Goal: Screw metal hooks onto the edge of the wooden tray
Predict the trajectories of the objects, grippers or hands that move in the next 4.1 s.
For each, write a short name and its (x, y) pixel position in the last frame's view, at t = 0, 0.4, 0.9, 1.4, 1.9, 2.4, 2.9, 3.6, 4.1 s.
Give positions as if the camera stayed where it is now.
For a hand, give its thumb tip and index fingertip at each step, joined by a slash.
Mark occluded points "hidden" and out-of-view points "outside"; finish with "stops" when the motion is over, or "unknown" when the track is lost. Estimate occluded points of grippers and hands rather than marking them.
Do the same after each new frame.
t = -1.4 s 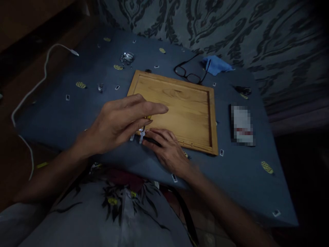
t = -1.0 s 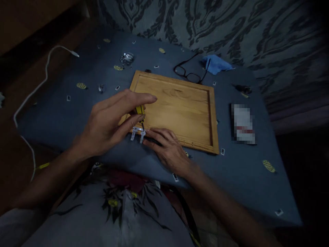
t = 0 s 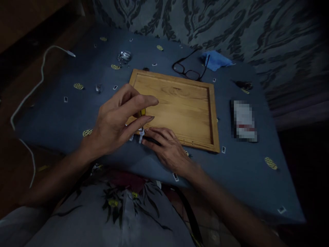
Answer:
yellow and black screwdriver: (143, 113) (147, 115) (134, 109) (138, 112) (143, 114) (150, 116) (136, 114) (137, 116) (146, 116)
left hand: (152, 116)/(161, 105) (155, 117)/(172, 106) (143, 110)/(155, 87) (145, 118)/(155, 101) (150, 121)/(161, 103) (157, 120)/(173, 111) (140, 111)/(152, 95) (143, 117)/(154, 103) (151, 118)/(162, 107)

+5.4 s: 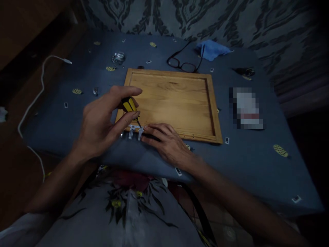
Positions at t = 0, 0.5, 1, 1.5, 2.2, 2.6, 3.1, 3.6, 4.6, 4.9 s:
yellow and black screwdriver: (133, 110) (136, 112) (140, 111) (139, 109) (135, 114) (136, 111) (142, 112) (143, 114) (137, 113) (141, 116)
left hand: (138, 112)/(145, 92) (144, 117)/(152, 99) (148, 114)/(158, 101) (142, 111)/(158, 89) (139, 115)/(151, 98) (145, 113)/(153, 98) (147, 114)/(160, 103) (149, 117)/(161, 107) (142, 115)/(152, 103) (147, 118)/(157, 106)

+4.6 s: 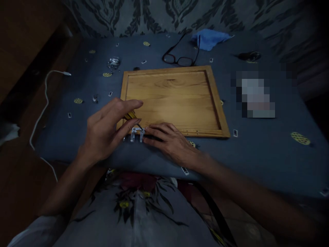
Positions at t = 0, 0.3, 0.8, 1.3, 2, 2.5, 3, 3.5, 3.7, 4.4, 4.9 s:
yellow and black screwdriver: (133, 117) (139, 120) (141, 118) (114, 95) (151, 102) stops
left hand: (139, 119)/(146, 106) (144, 120)/(152, 108) (145, 120)/(158, 110) (124, 94)/(115, 70) (131, 89)/(133, 86) (111, 68)/(107, 62) unknown

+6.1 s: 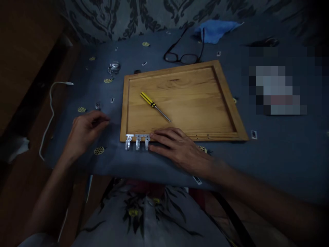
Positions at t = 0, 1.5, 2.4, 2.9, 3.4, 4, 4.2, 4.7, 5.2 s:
left hand: (108, 122)/(109, 121) (151, 137)/(150, 140) (151, 138)/(149, 139) (151, 140)/(146, 139) (151, 141)/(145, 138) (152, 141)/(146, 138) (152, 141)/(146, 139) (151, 141)/(146, 138) (142, 124)/(137, 123)

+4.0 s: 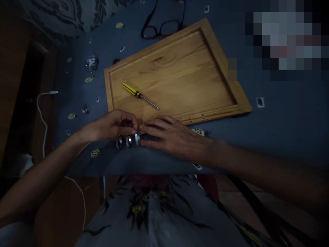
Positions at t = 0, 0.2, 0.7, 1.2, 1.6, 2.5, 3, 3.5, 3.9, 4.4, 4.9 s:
yellow and black screwdriver: (140, 95) (140, 95) (140, 95) (140, 95) (140, 95) (139, 96) (111, 107) (100, 135) (96, 135) (101, 134) (104, 135)
left hand: (140, 135)/(134, 133) (140, 135)/(135, 133) (139, 135)/(134, 133) (124, 119)/(122, 119) (134, 148)/(131, 132) (126, 94)/(131, 88) (106, 105)/(104, 103) (91, 127)/(85, 122) (87, 131)/(82, 125) (92, 131)/(88, 123) (94, 133)/(92, 122)

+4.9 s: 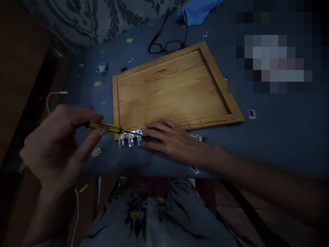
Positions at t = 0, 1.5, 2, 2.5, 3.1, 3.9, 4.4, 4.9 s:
yellow and black screwdriver: (115, 129) (125, 105) (120, 118) (124, 120) (123, 121) (121, 124) stops
left hand: (104, 128)/(107, 117) (133, 105)/(133, 100) (128, 118)/(131, 110) (133, 122)/(136, 117) (130, 122)/(134, 117) (130, 128)/(124, 103) (128, 126)/(128, 104) (130, 127)/(122, 106)

